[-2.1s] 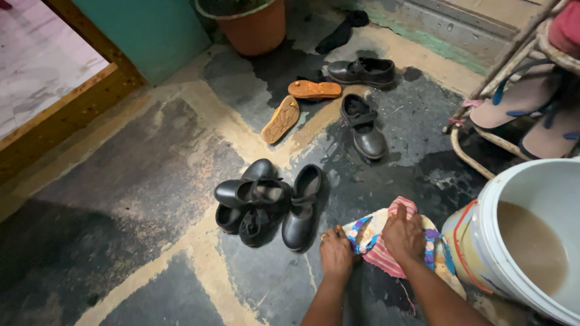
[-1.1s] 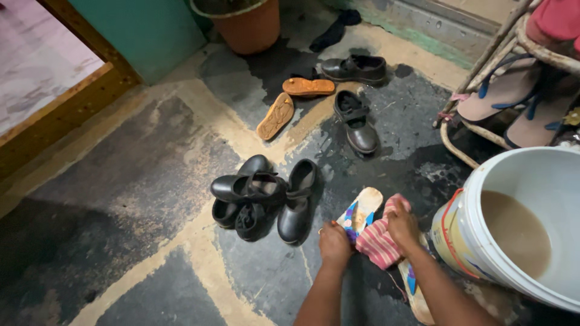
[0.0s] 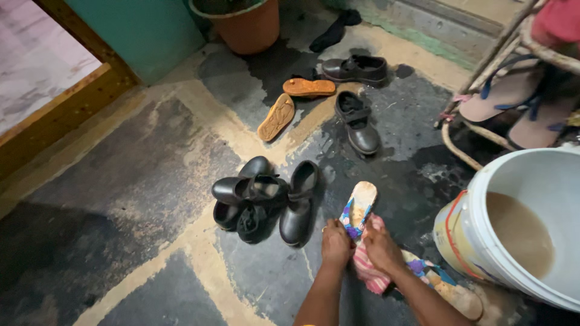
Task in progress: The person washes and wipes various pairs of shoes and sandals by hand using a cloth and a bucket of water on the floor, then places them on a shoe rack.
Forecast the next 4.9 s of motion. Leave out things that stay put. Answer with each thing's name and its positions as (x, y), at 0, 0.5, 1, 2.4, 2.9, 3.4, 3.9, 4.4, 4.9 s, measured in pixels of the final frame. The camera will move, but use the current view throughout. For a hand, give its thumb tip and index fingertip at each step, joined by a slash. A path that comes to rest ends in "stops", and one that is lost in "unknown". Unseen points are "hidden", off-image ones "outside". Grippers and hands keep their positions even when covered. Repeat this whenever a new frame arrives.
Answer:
pink striped cloth: (371, 261) (385, 258) (386, 256) (344, 217) (356, 221) (358, 231) (353, 216) (357, 198) (373, 216)
cream flip-flop with blue straps: (357, 213) (354, 218) (356, 216) (359, 210) (351, 217) (356, 217) (355, 221) stops
left hand: (347, 238)/(339, 225) (334, 224)/(329, 226) (342, 222)/(333, 215) (356, 242)/(338, 218) (354, 254)/(346, 236) (361, 250)/(344, 235) (366, 251)/(352, 237) (362, 252)/(348, 238) (367, 252)/(349, 238)
right hand: (367, 235)/(370, 218) (394, 238)/(386, 223) (396, 224)/(384, 214) (352, 233)/(344, 217) (337, 222)/(332, 215) (326, 236)/(329, 228) (334, 224)/(334, 216) (336, 193)/(335, 193) (366, 222)/(365, 207)

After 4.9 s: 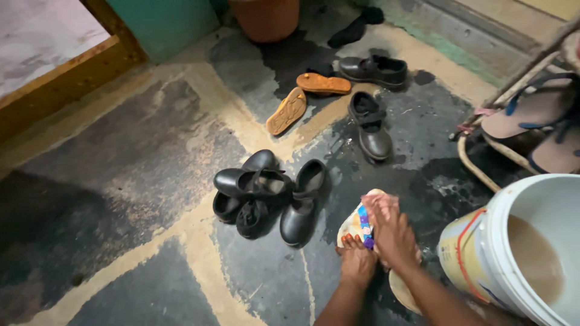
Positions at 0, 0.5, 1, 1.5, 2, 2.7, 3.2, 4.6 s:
pink striped cloth: (384, 217) (381, 204) (387, 225) (401, 272) (395, 225) (381, 218) (373, 236) (411, 257)
left hand: (372, 253)/(355, 237) (361, 253)/(354, 236) (367, 250)/(355, 234) (364, 245)/(354, 234) (364, 242)/(358, 236) (360, 243)/(355, 232) (362, 249)/(357, 238) (361, 239)/(358, 236)
right hand: (376, 223)/(377, 207) (371, 195)/(371, 180) (383, 207)/(394, 196) (393, 247)/(390, 230) (382, 216)/(382, 196) (376, 213)/(370, 196) (371, 253)/(360, 230) (415, 248)/(413, 229)

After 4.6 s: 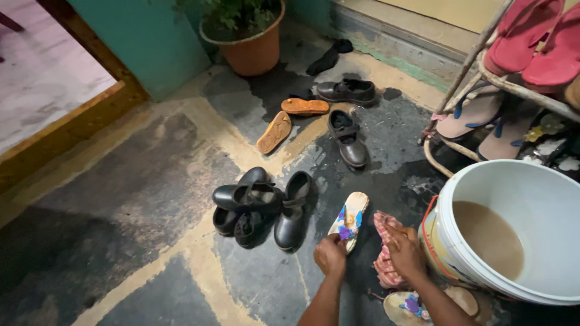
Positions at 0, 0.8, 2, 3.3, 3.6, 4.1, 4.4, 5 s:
pink striped cloth: (388, 251) (392, 249) (346, 233) (364, 235) (369, 265) (365, 234) (365, 267) (367, 253)
cream flip-flop with blue straps: (348, 222) (367, 224) (343, 234) stops
left hand: (343, 240)/(340, 238) (368, 220)/(376, 211) (340, 259)/(338, 250) (342, 257)/(336, 242) (342, 256)/(337, 241) (340, 251)/(336, 239) (337, 248)/(335, 238) (333, 247)/(327, 229)
right hand: (390, 243)/(387, 226) (396, 241)/(394, 224) (334, 235)/(330, 229) (357, 226)/(359, 214) (361, 263)/(361, 243) (356, 229)/(353, 209) (354, 265)/(344, 243) (358, 247)/(356, 225)

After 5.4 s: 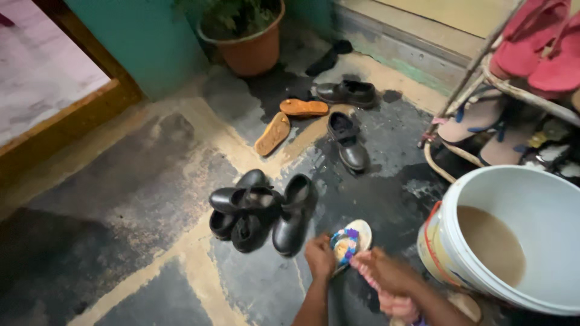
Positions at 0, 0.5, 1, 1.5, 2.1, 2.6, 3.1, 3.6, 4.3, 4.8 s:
pink striped cloth: (385, 288) (378, 248) (352, 250) (359, 254) (397, 248) (386, 224) (411, 207) (441, 232) (434, 219) (430, 222)
cream flip-flop with blue straps: (349, 245) (341, 238) (333, 224) (333, 219) (337, 214) stops
cream flip-flop with blue straps: (453, 310) (453, 310) (453, 310) (453, 310) (453, 310) (453, 310) (453, 310) (453, 310) (432, 302) (376, 243)
left hand: (325, 239)/(326, 236) (330, 241)/(327, 237) (330, 228)/(333, 231) (335, 232)/(323, 220) (332, 222)/(315, 202) (382, 253)/(373, 248) (406, 231)/(397, 224) (410, 261)/(401, 255) (425, 278)/(422, 277) (349, 228)/(343, 228)
right hand: (365, 267)/(362, 262) (384, 242)/(379, 222) (344, 246)/(335, 225) (350, 253)/(338, 231) (400, 244)/(394, 226) (389, 219)/(386, 199) (409, 214)/(399, 186) (444, 261)/(421, 226) (431, 221)/(416, 198) (423, 220)/(416, 196)

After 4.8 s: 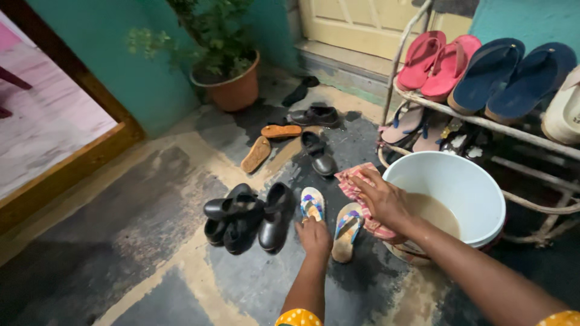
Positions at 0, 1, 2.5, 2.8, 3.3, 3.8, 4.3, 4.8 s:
pink striped cloth: (364, 197) (344, 196) (330, 228) (333, 239) (333, 240) (336, 238) (336, 232) (341, 240)
cream flip-flop with blue straps: (313, 211) (313, 208) (295, 201) stops
cream flip-flop with blue straps: (346, 232) (346, 232) (323, 213) (322, 212) (321, 212) (323, 210) (324, 208) (328, 215)
left hand: (320, 221)/(316, 223) (320, 227)/(325, 218) (326, 230)/(315, 214) (327, 231)/(314, 220) (318, 225)/(308, 209) (318, 218)/(315, 212) (320, 221)/(314, 212) (319, 229)/(317, 216)
right hand: (360, 197)/(352, 179) (345, 190)/(343, 173) (324, 236)/(325, 220) (326, 230)/(323, 214) (334, 263)/(324, 231) (333, 234)/(325, 219) (328, 233)/(319, 210) (333, 245)/(325, 229)

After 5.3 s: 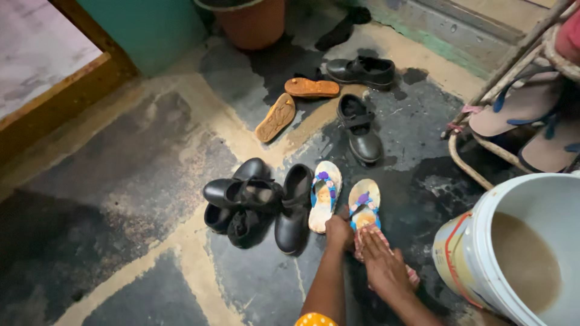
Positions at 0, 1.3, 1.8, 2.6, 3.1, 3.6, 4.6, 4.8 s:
pink striped cloth: (381, 254) (384, 255) (395, 267) (367, 234) (370, 239) (374, 225) (373, 240) (371, 231)
cream flip-flop with blue straps: (364, 211) (362, 208) (361, 214) (362, 223) (357, 222) (354, 228) stops
left hand: (348, 219)/(346, 211) (343, 216)/(345, 203) (346, 213)/(334, 197) (357, 248)/(353, 233) (353, 245)/(354, 233) (358, 247)/(359, 231) (354, 244)/(362, 232) (357, 251)/(359, 233)
right hand: (371, 256)/(361, 235) (377, 276)/(360, 244) (396, 274)/(394, 261) (352, 227)/(348, 219) (346, 225)/(344, 220) (354, 212)/(356, 207) (352, 223)/(348, 218) (353, 219)/(353, 213)

